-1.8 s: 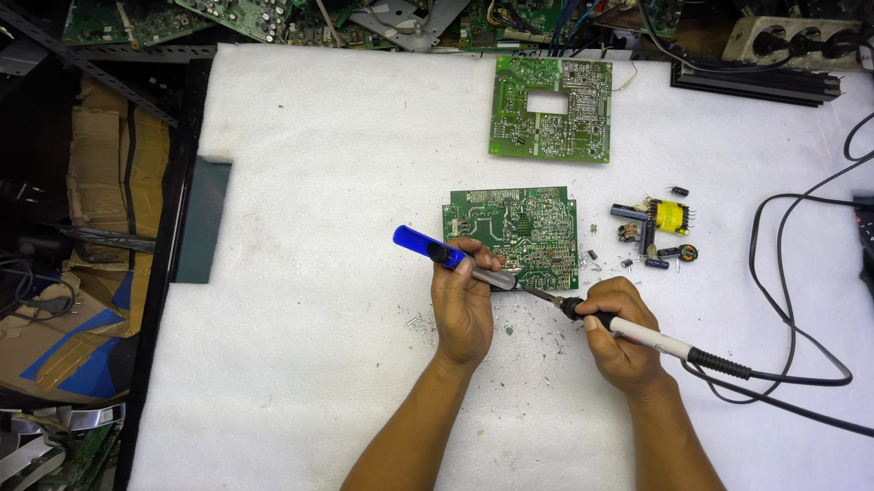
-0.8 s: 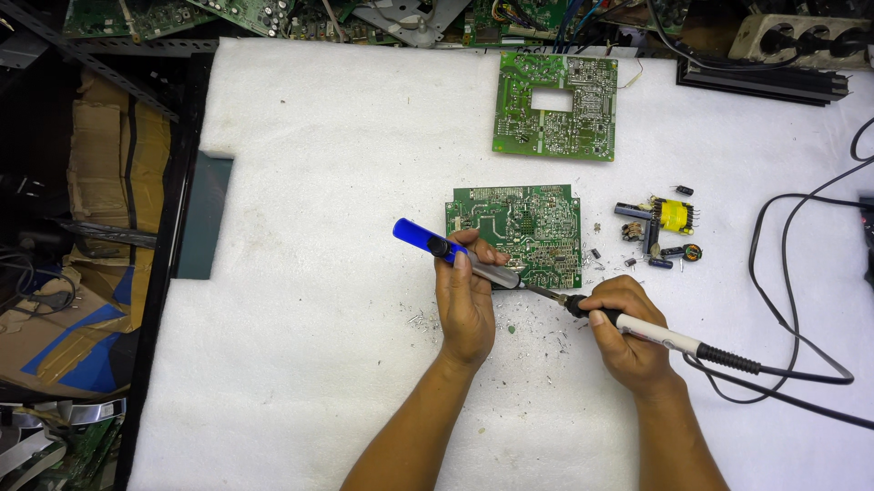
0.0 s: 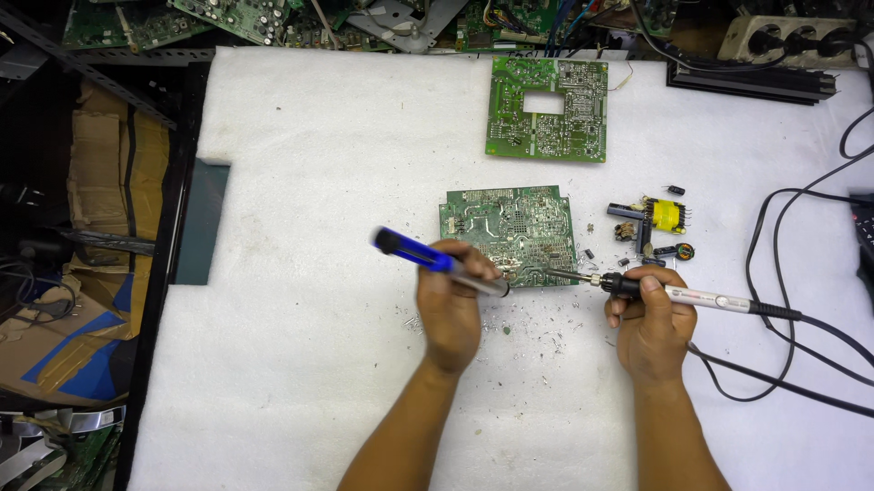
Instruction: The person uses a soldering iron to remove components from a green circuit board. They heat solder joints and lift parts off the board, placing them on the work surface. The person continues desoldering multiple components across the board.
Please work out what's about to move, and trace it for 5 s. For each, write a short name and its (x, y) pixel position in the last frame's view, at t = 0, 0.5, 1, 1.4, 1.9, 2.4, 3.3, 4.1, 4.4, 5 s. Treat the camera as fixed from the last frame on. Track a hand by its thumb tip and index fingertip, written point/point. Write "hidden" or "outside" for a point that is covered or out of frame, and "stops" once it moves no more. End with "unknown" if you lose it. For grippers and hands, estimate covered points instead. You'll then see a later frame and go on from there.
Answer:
blue and silver desoldering pump: (447, 265) (394, 278) (403, 269) (418, 261) (433, 259) (441, 258) (444, 259) (439, 267) (396, 277) (398, 263)
white and black soldering iron: (671, 293) (645, 294) (641, 296) (636, 296) (631, 303) (624, 308) (617, 310) (660, 288) (642, 288) (625, 306)
left hand: (431, 270)/(468, 254) (300, 277)/(394, 301) (371, 248)/(401, 252) (384, 254)/(413, 240) (430, 258)/(442, 244) (448, 258)/(454, 243) (453, 259)/(456, 239) (427, 265)/(453, 255) (323, 256)/(397, 289) (361, 250)/(396, 247)
right hand: (647, 280)/(630, 280) (617, 281)/(603, 284) (611, 283)/(595, 286) (606, 284)/(591, 287) (591, 289)/(583, 290) (573, 290)/(573, 287) (566, 297)/(562, 289) (641, 271)/(620, 274) (624, 274)/(601, 277) (593, 293)/(578, 292)

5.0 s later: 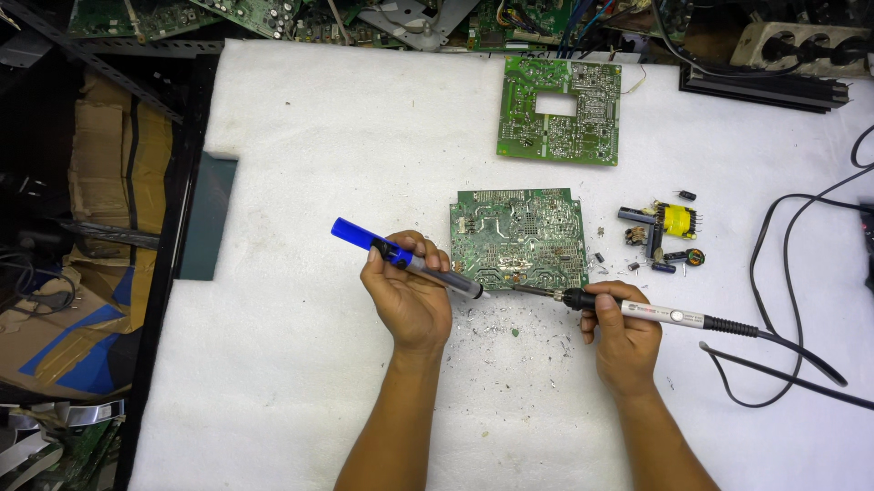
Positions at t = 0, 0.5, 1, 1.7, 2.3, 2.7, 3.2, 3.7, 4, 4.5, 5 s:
blue and silver desoldering pump: (408, 262) (418, 260) (436, 257) (438, 257) (447, 260) (471, 270) (397, 270) (401, 261) (411, 259) (423, 255) (429, 255)
white and black soldering iron: (635, 310) (633, 310) (625, 305) (619, 307) (630, 293) (656, 297) (634, 308) (623, 311) (615, 310) (604, 305) (599, 316)
left hand: (372, 248)/(407, 246) (389, 253)/(422, 247) (440, 254)/(447, 244) (444, 254)/(450, 236) (454, 256)/(460, 239) (481, 270)/(491, 254) (346, 245)/(406, 273) (370, 251)/(401, 240) (388, 252)/(413, 239) (436, 250)/(434, 236) (445, 251)/(440, 235)
right hand: (602, 296)/(587, 295) (601, 296)/(583, 295) (581, 291)/(573, 287) (570, 292)/(569, 287) (590, 287)/(583, 284) (627, 282)/(615, 280) (593, 297)/(589, 288) (580, 302)/(577, 295) (572, 304)/(570, 296) (553, 298)/(556, 286) (543, 310)/(544, 295)

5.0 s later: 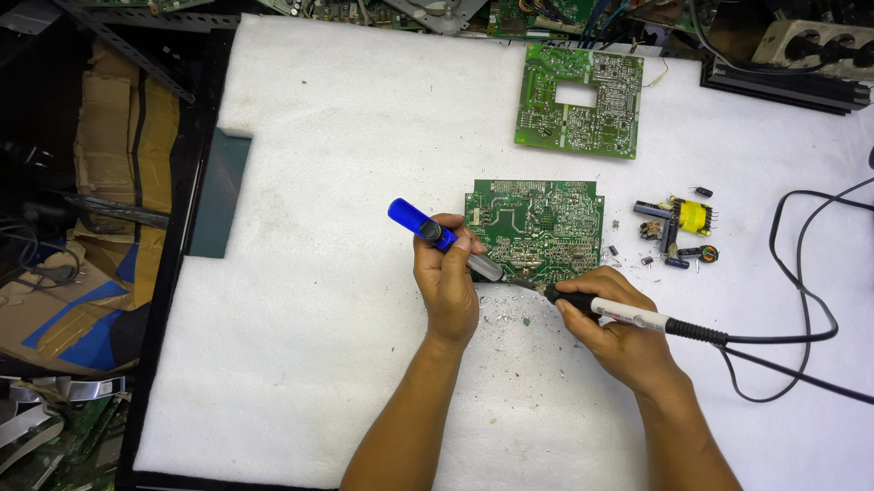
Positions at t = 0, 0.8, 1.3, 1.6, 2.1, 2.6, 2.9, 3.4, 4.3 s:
blue and silver desoldering pump: (447, 241) (452, 243) (516, 260) (442, 249) (419, 252) (438, 241) (441, 241) (436, 237) (446, 237)
white and black soldering iron: (615, 310) (612, 333) (703, 294) (719, 287) (697, 289) (680, 303) (653, 307) (633, 304) (626, 295)
left hand: (463, 238)/(458, 222) (468, 244)/(466, 224) (534, 269)/(537, 252) (442, 245)/(456, 229) (395, 226)/(405, 208) (440, 235)/(425, 208) (443, 235)/(428, 206) (443, 230)/(430, 203) (458, 233)/(448, 205)
right hand: (558, 301)/(560, 286) (562, 322)/(557, 302) (666, 275)/(665, 263) (715, 268)/(689, 267) (683, 269)/(661, 270) (639, 284)/(648, 273) (615, 294)/(611, 285) (595, 295)/(590, 288) (581, 296)/(582, 284)

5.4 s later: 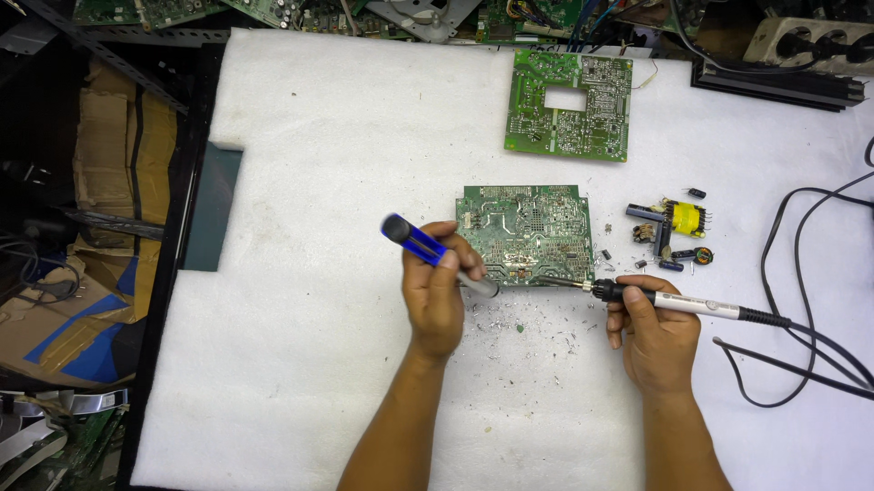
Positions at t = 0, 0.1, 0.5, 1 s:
blue and silver desoldering pump: (441, 258) (422, 261) (418, 270) (423, 257)
white and black soldering iron: (664, 300) (658, 300) (649, 304) (641, 304)
left hand: (448, 254)/(454, 231) (411, 250)/(436, 238) (377, 237)/(427, 254) (408, 248)/(407, 216)
right hand: (628, 290)/(620, 283) (623, 291)/(614, 287) (613, 294)/(606, 289) (604, 295)/(597, 288)

